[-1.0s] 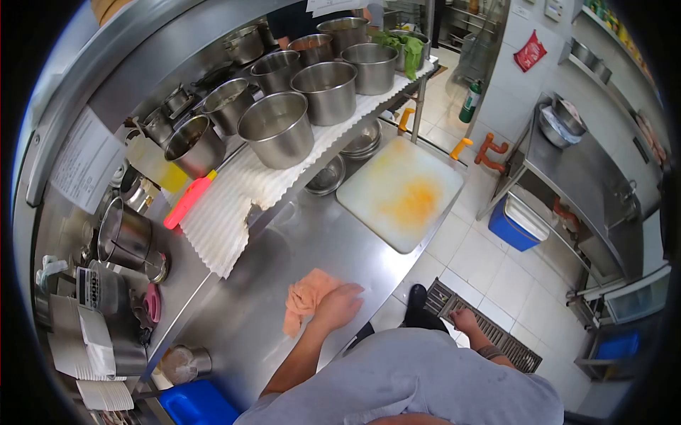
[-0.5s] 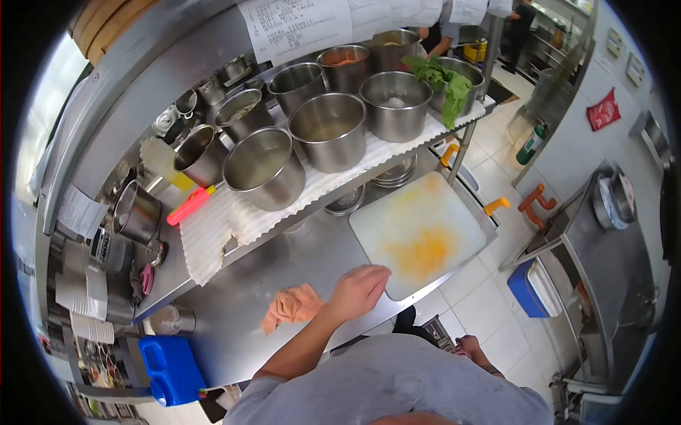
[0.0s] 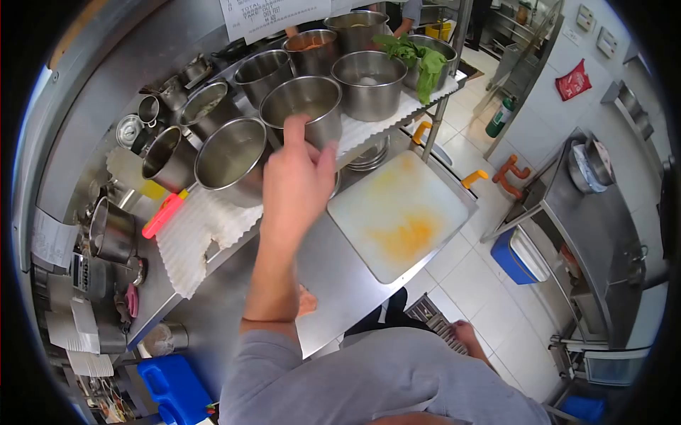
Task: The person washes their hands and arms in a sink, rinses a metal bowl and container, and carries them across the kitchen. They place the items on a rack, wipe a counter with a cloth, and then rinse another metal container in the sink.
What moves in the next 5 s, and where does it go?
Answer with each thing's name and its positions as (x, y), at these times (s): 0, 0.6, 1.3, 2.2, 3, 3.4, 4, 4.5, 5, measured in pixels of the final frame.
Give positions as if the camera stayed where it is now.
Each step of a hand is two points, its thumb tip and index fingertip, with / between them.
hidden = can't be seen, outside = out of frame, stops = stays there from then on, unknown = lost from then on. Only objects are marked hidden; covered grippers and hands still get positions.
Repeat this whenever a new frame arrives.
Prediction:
round stainless steel container: (303, 113) (497, 248) (616, 300) (626, 269) (625, 268) (625, 263) (628, 263) (629, 267) (621, 288)
left hand: (331, 145)/(306, 117) (486, 287)/(502, 284) (610, 305)/(615, 297) (629, 259)/(626, 264) (624, 260)/(621, 261) (626, 255)/(619, 261) (629, 256)/(623, 261) (630, 256)/(629, 261) (622, 276)/(617, 283)
right hand: (451, 321)/(450, 326) (493, 361)/(493, 362) (615, 307)/(616, 307) (631, 271)/(630, 272) (627, 263)/(624, 263) (626, 264)/(625, 262) (631, 258)/(628, 259) (634, 255)/(632, 258) (632, 262)/(630, 263)

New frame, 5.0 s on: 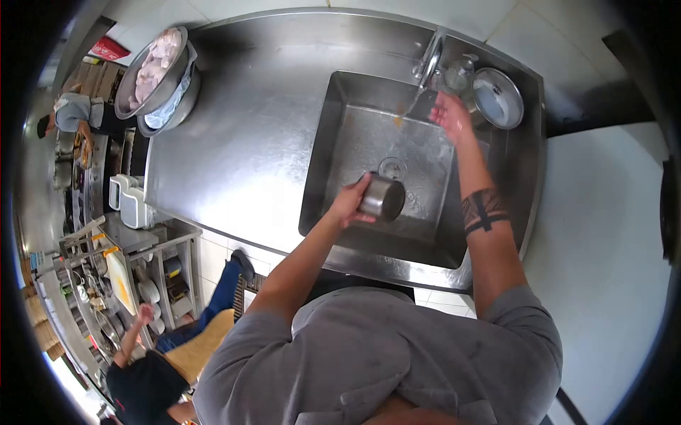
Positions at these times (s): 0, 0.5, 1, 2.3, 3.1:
round stainless steel container: (382, 198) (290, 254) (289, 184) (131, 342) hidden
left hand: (367, 170)/(376, 180) (263, 227)/(290, 227) (189, 320)/(196, 316) (252, 311)/(256, 301) (331, 317)/(326, 309)
right hand: (438, 93)/(437, 96) (322, 220)/(310, 220) (300, 170)/(297, 162) (202, 362)/(205, 367) (251, 368)/(249, 366)

